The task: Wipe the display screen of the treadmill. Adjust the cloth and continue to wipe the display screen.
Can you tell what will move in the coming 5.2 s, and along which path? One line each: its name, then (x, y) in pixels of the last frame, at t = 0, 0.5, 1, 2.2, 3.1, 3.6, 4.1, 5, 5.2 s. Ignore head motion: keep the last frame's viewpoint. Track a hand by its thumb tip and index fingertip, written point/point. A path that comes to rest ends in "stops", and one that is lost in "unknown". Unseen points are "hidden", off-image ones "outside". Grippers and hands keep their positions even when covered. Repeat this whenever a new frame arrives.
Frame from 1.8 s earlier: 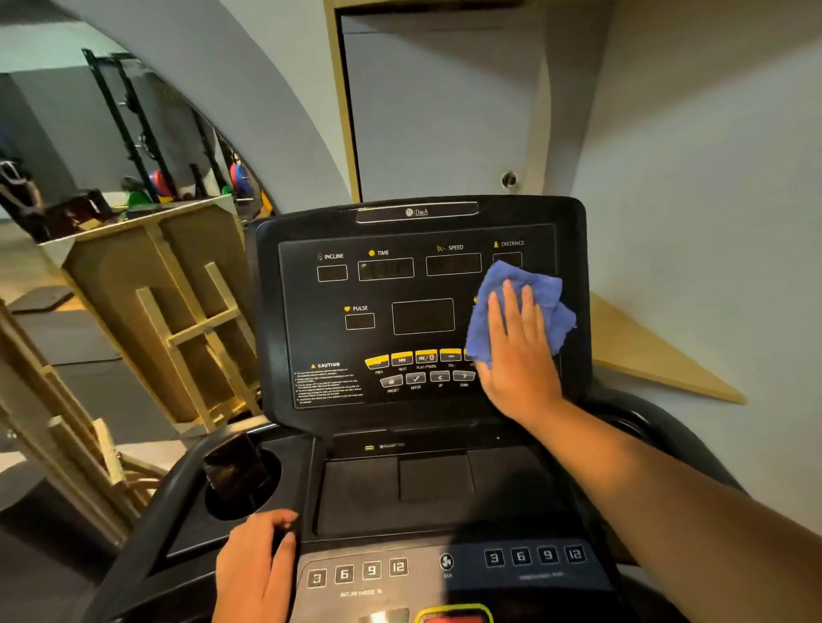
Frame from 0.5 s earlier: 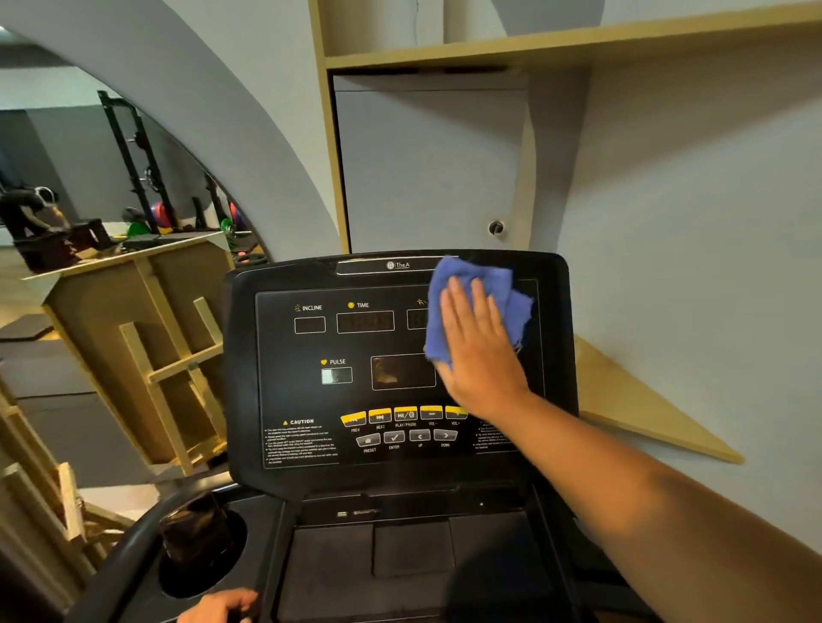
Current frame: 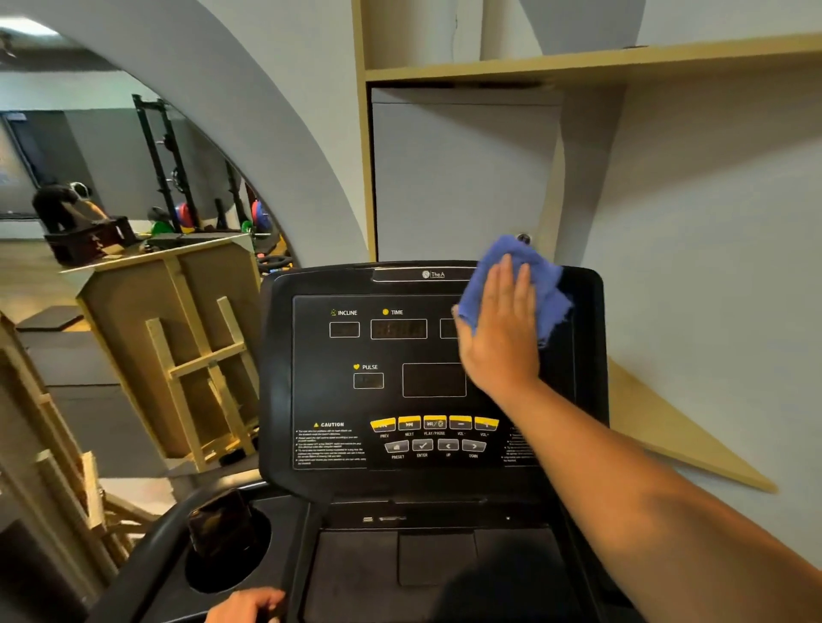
blue cleaning cloth: (512, 290) (506, 310) (344, 395) (468, 608) (525, 578) (504, 576) (481, 582) (561, 318) (473, 333)
right hand: (458, 310)/(503, 267) (460, 336)/(502, 289) (330, 450)/(318, 388) (495, 603)/(457, 519) (565, 475)/(539, 500) (547, 569)/(551, 558) (507, 548)/(459, 527) (510, 320)/(560, 294) (426, 358)/(457, 309)

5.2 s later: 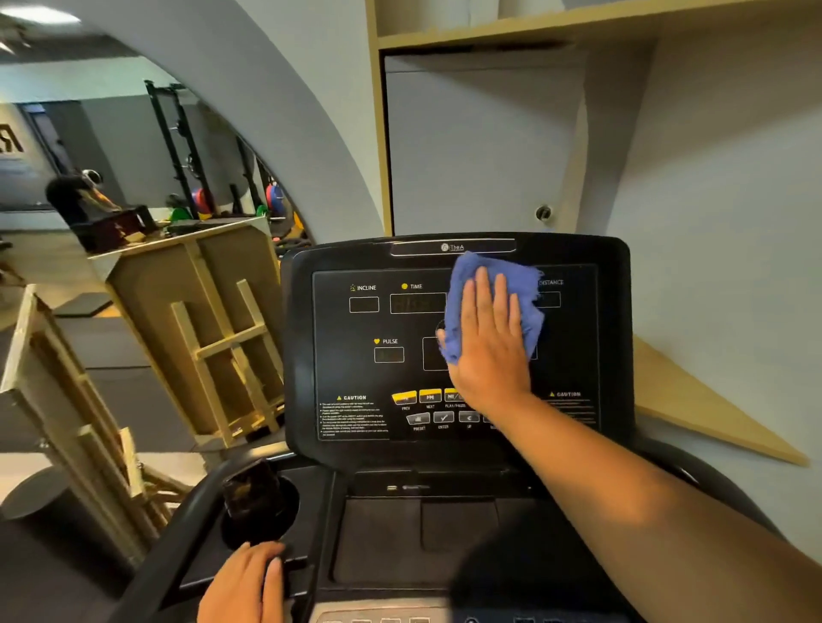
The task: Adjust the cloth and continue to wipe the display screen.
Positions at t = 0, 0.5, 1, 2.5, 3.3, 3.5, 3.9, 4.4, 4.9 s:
blue cleaning cloth: (493, 306) (465, 301) (453, 290) (352, 439) (427, 387) (459, 428) (435, 347) (494, 283) (543, 415)
left hand: (273, 556)/(288, 562) (274, 564)/(297, 566) (271, 565)/(293, 558) (270, 577)/(291, 552) (271, 576)/(287, 554) (272, 574)/(288, 552) (276, 572)/(292, 556) (274, 574)/(290, 561) (268, 570)/(282, 560)
right hand: (445, 332)/(476, 281) (412, 330)/(449, 279) (401, 314)/(443, 269) (359, 481)/(330, 431) (397, 429)/(408, 369) (447, 467)/(443, 410) (402, 385)/(415, 326) (442, 314)/(476, 262) (532, 455)/(520, 398)

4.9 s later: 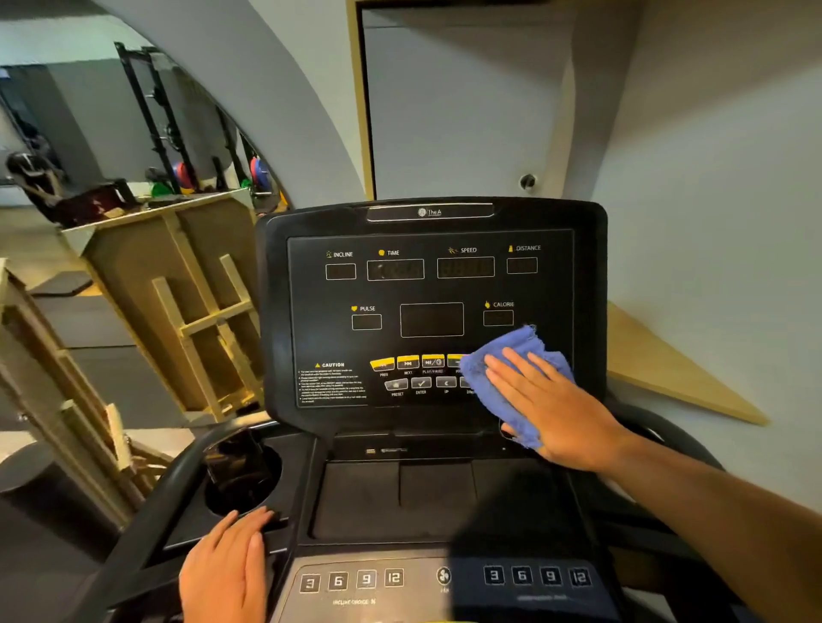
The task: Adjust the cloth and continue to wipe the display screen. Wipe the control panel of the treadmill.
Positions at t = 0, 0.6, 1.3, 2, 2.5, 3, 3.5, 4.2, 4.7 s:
blue cleaning cloth: (518, 380) (547, 336) (447, 446) (398, 512) outside (362, 615) (421, 612) outside outside
left hand: (249, 529)/(264, 520) (257, 529)/(266, 518) (247, 535)/(264, 516) (245, 562)/(255, 522) outside/(252, 581) outside outside outside outside
right hand: (506, 418)/(496, 364) (514, 373)/(523, 315) (413, 481)/(414, 422) (413, 455)/(401, 456) outside outside/(322, 592) outside/(385, 589) outside/(544, 616) outside

